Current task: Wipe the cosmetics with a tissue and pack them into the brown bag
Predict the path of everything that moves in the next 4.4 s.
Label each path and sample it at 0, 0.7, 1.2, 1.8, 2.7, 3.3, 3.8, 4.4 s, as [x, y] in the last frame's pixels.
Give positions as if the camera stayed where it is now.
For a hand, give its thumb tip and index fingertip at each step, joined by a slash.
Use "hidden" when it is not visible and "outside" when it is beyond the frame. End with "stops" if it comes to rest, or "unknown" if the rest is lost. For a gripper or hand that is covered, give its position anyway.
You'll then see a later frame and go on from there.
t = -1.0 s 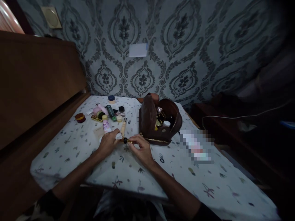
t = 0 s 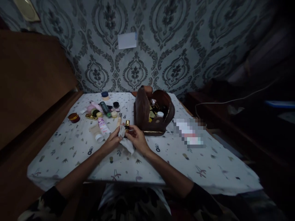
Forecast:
white tissue: [125, 141] [123, 139] [119, 139] [115, 138] [123, 137] [124, 136] [118, 132] [121, 135]
small bottle with black collar and gold cap: [127, 127] [126, 127] [123, 135] [120, 135] [125, 126] [126, 126] [123, 133] [125, 130]
left hand: [123, 136]/[126, 125] [122, 135]/[124, 132] [118, 131]/[119, 128] [115, 127]/[114, 125] [124, 138]/[127, 133] [123, 138]/[127, 133] [117, 132]/[121, 125] [121, 135]/[125, 132]
right hand: [125, 133]/[126, 127] [126, 133]/[127, 126] [121, 140]/[121, 133] [122, 140]/[120, 129] [126, 133]/[127, 127] [125, 135]/[126, 127] [123, 136]/[121, 129] [126, 134]/[123, 129]

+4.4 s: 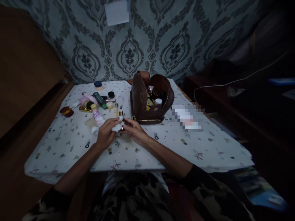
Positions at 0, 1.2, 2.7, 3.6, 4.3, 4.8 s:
white tissue: [117, 127] [115, 126] [118, 126] [110, 129] [111, 126] [113, 127]
small bottle with black collar and gold cap: [122, 121] [121, 124] [121, 119] [121, 122] [160, 81] [166, 84]
left hand: [117, 127]/[122, 123] [115, 126]/[119, 115] [125, 133]/[119, 113] [114, 121]/[115, 121] [114, 123]/[114, 126] [115, 125]/[116, 124]
right hand: [122, 126]/[120, 120] [120, 128]/[118, 124] [122, 126]/[121, 120] [125, 120]/[125, 120] [163, 79]/[167, 79] [166, 84]/[167, 85]

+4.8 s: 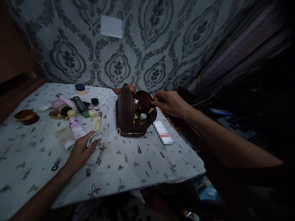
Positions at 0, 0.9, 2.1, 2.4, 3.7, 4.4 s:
white tissue: [96, 141] [97, 143] [98, 143] [98, 142] [100, 129] [76, 128]
small bottle with black collar and gold cap: [152, 101] [150, 104] [148, 112] stops
left hand: [99, 138]/[99, 137] [101, 141]/[100, 141] [101, 142]/[102, 142] [100, 142]/[103, 140] [98, 131]/[103, 123] [73, 115]/[80, 113]
right hand: [152, 102]/[153, 102] [149, 107]/[149, 107] [149, 111]/[146, 108] [121, 140]/[122, 144] [103, 133]/[100, 137] [103, 132]/[101, 137]

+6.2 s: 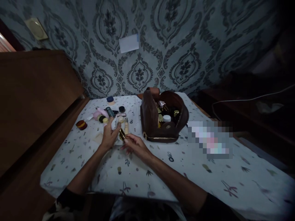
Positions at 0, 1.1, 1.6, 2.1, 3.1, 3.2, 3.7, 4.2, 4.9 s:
white tissue: [115, 128] [125, 138] [120, 134] [120, 138] [122, 146] [121, 147] [121, 145] stops
shiny gold cosmetic tube: [122, 133] [127, 125] [126, 133] [129, 135] [130, 134] stops
left hand: [120, 122]/[118, 125] [132, 130]/[132, 126] [127, 125]/[127, 135] unknown
right hand: [124, 139]/[123, 138] [131, 132]/[130, 143] [126, 136]/[129, 138] [127, 136]/[128, 132] [131, 134]/[129, 132] [130, 134]/[129, 131] [129, 136]/[132, 134] [130, 134]/[132, 133] [131, 133]/[132, 131]

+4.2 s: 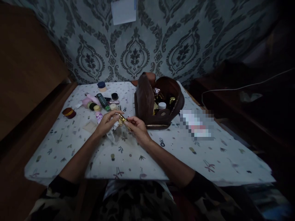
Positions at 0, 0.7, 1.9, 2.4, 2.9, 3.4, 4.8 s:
left hand: [121, 115]/[122, 115] [120, 114]/[121, 116] [119, 112]/[118, 116] [118, 112]/[117, 115] [119, 113]/[118, 115] [120, 112]/[116, 118] [122, 116]/[120, 118]

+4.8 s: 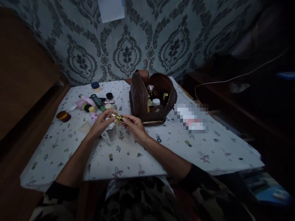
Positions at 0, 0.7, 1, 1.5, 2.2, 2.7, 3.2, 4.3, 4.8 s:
white tissue: [108, 133] [108, 133] [109, 133] [109, 133] [117, 135] [154, 132] [150, 132] [147, 132] [151, 130]
shiny gold cosmetic tube: [119, 118] [119, 120] [120, 121] [119, 121] [122, 124] [175, 89] [167, 94] hidden [162, 105]
left hand: [117, 116]/[116, 117] [116, 115]/[114, 118] [117, 116]/[115, 117] [118, 119]/[118, 118] [123, 121]/[120, 119] [160, 120]/[157, 107] [156, 119]/[161, 115] [155, 117]/[159, 115] [153, 120]/[158, 114]
right hand: [122, 118]/[120, 116] [122, 118]/[120, 118] [123, 118]/[120, 120] [125, 116]/[120, 118] [122, 133]/[120, 114] [174, 92]/[175, 73] [165, 102]/[165, 88] [169, 108]/[164, 112] [167, 100]/[161, 102]

